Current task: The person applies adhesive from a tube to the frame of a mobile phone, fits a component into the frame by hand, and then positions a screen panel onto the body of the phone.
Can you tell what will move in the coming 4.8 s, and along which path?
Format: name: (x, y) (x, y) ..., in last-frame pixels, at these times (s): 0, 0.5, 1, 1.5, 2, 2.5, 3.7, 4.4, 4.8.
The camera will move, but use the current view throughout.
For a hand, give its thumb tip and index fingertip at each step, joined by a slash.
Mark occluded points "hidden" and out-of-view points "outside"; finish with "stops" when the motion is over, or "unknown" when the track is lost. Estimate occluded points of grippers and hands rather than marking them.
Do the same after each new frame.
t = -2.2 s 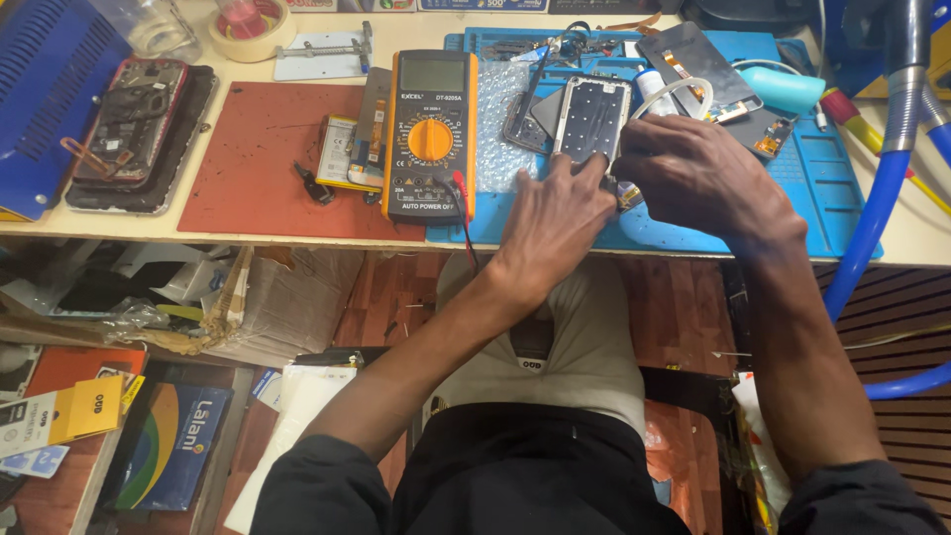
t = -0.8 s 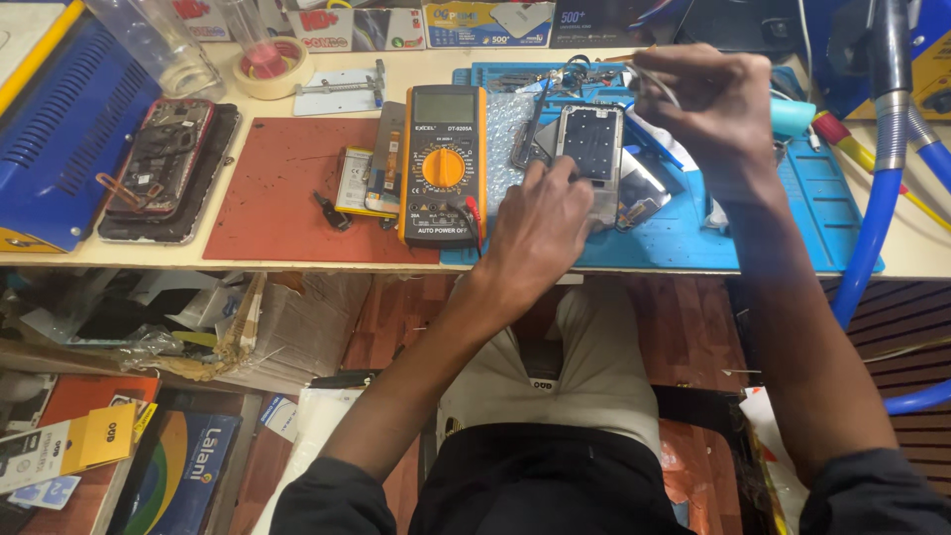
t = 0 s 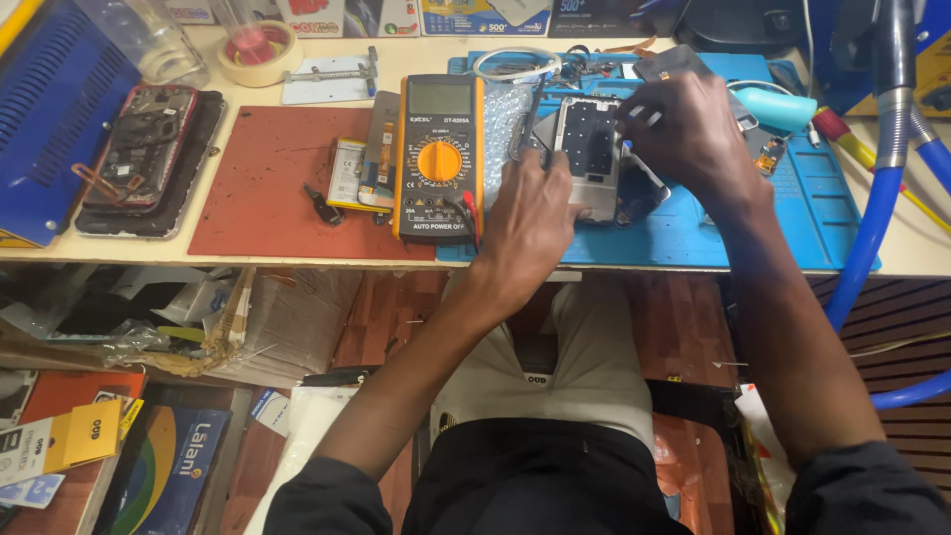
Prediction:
silver and black phone frame: (585, 158) (582, 135) (558, 128) (579, 142) (581, 160) (572, 138) (600, 154) (583, 144) (552, 131)
left hand: (576, 205)/(559, 157) (608, 177)/(583, 142) (582, 155)/(559, 112) (584, 175)/(570, 119) (586, 192)/(571, 111) (571, 177)/(539, 102) (600, 179)/(590, 118) (592, 146)/(574, 110) (563, 154)/(506, 88)
right hand: (619, 123)/(618, 107) (636, 144)/(639, 94) (703, 147)/(710, 113) (784, 110)/(782, 86) (631, 175)/(639, 158) (703, 173)/(699, 150) (659, 173)/(651, 150) (671, 162)/(663, 143) (647, 190)/(659, 141)

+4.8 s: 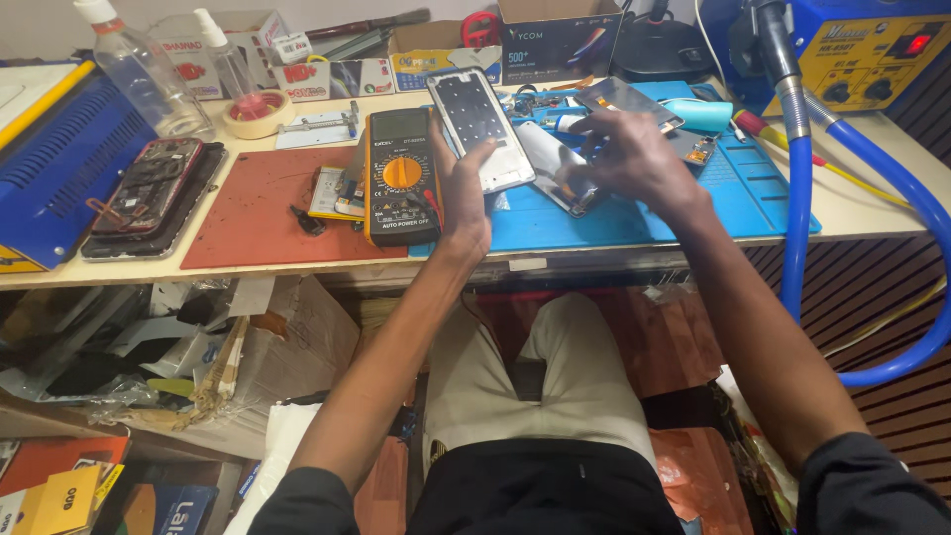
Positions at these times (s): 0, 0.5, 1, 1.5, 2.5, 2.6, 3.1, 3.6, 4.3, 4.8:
silver and black phone frame: (481, 129) (467, 132) (452, 126) (439, 114) (458, 118) (474, 122) (497, 131) stops
phone screen panel: (556, 166) (606, 111) (632, 104) (630, 130) stops
black tweezers: hidden (560, 184) (560, 184) (562, 154) (565, 87) (574, 91) (613, 102) (618, 101) (607, 117) (609, 118)
left hand: (490, 143)/(444, 103) (476, 130)/(447, 102) (470, 126)/(429, 99) (443, 108)/(423, 85) (490, 128)/(458, 101) (503, 148)/(473, 103) (534, 163)/(504, 117) (539, 168)/(513, 128) (540, 167)/(522, 135) (541, 168)/(525, 133)
right hand: (568, 172)/(571, 134) (614, 117)/(632, 72) (640, 109)/(660, 82) (539, 164)/(520, 139) (557, 87)/(569, 72) (590, 84)/(599, 78) (598, 110)/(600, 84) (600, 104)/(601, 96) (568, 143)/(577, 124) (569, 142)/(578, 126)

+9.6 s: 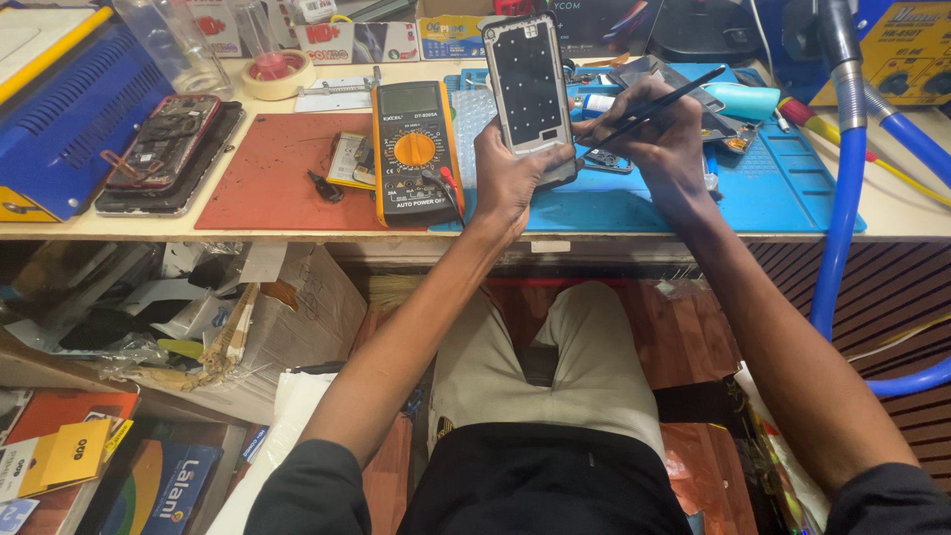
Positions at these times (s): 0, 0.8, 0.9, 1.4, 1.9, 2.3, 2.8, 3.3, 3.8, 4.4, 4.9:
silver and black phone frame: (530, 100) (528, 100) (528, 98) (536, 100) (542, 109) (545, 108) (538, 108) (516, 109) (496, 98) (484, 96) (506, 105)
black tweezers: (657, 106) (651, 105) (652, 103) (644, 96) (644, 94) (647, 92) (647, 93) (660, 80) (662, 80) (577, 165) (575, 164)
small thin silver strip: hidden hidden hidden hidden hidden hidden hidden hidden (617, 170) (600, 180) (582, 174)
left hand: (573, 149)/(554, 113) (582, 154)/(537, 101) (582, 154)/(540, 103) (584, 163)/(559, 115) (589, 168)/(574, 103) (592, 165)/(573, 98) (594, 167)/(571, 91) (488, 80)/(533, 70) (455, 89)/(514, 64) (447, 80)/(495, 59) (471, 91)/(514, 68)
right hand: (601, 138)/(616, 117) (602, 131)/(619, 114) (602, 131)/(619, 111) (602, 125)/(617, 108) (601, 127)/(617, 108) (604, 125)/(620, 107) (612, 126)/(622, 100) (631, 110)/(638, 82) (632, 126)/(641, 95) (602, 168)/(597, 125) (584, 146)/(584, 106)

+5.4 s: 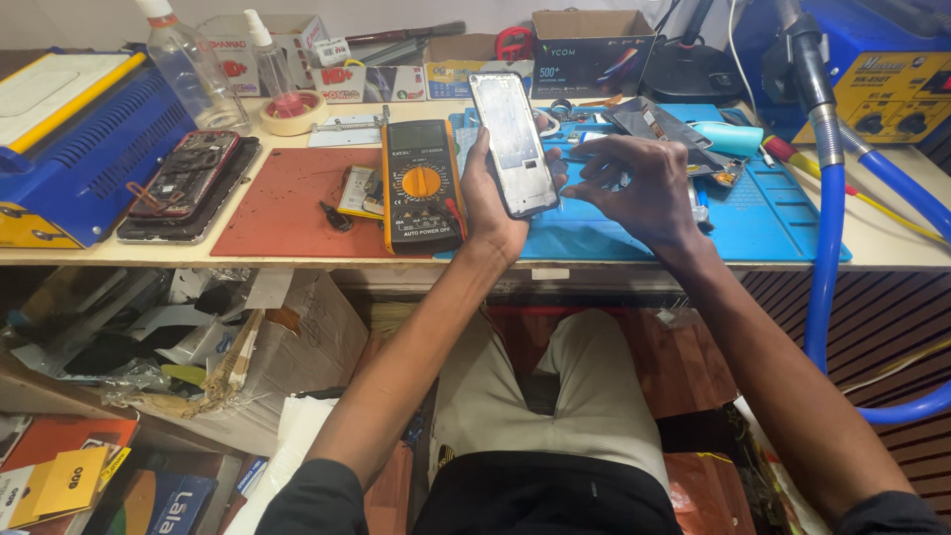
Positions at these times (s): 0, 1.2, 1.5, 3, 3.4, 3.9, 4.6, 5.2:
silver and black phone frame: (514, 144) (513, 145) (518, 155) (535, 151) stops
phone screen panel: (658, 128) (658, 128) (657, 135) (618, 101) (596, 114) (590, 127) (575, 144) (541, 148)
small thin silver strip: (562, 199) (559, 231) (559, 239) stops
left hand: (480, 129)/(523, 109) (481, 132)/(517, 110) (471, 129)/(528, 114) (515, 130)/(479, 99) (516, 131)/(474, 101) (514, 130)/(471, 100) (533, 134)/(486, 94) (534, 127)/(496, 95)
right hand: (571, 186)/(577, 150) (610, 151)/(610, 137) (669, 152)/(711, 117) (652, 104)/(631, 67) (632, 122)/(604, 85) (624, 136)/(598, 101) (593, 152)/(585, 107) (569, 154)/(560, 105)

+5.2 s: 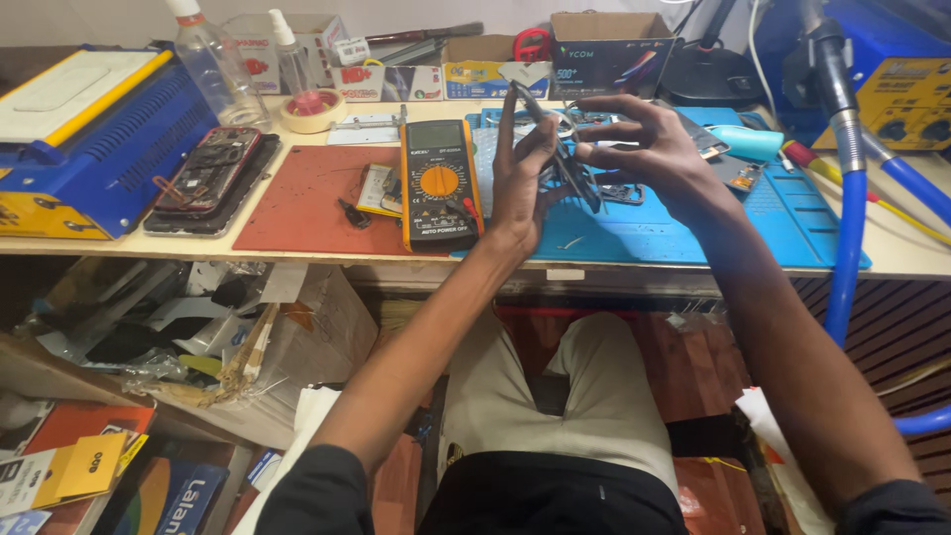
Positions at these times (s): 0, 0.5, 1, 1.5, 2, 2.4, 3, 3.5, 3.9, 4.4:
silver and black phone frame: (556, 146) (554, 148) (566, 148) (564, 151) (564, 151) (562, 156) (574, 162) (559, 158) stops
phone screen panel: (575, 141) (579, 139) (588, 146) (574, 142) (570, 149) (565, 153) (576, 159) (561, 155) stops
left hand: (552, 124)/(513, 91) (551, 127)/(513, 91) (559, 127)/(527, 92) (561, 127)/(528, 92) (570, 132)/(537, 91) (548, 119)/(569, 103) (540, 128)/(556, 120) (521, 137)/(525, 127) (520, 133)/(522, 122) (530, 132)/(504, 121)
right hand: (587, 151)/(579, 103) (588, 146)/(586, 108) (596, 143)/(593, 99) (580, 158)/(584, 110) (577, 170)/(576, 123) (560, 178)/(574, 135) (599, 140)/(605, 134) (600, 189)/(603, 165) (601, 211)/(599, 166) (609, 198)/(600, 149)

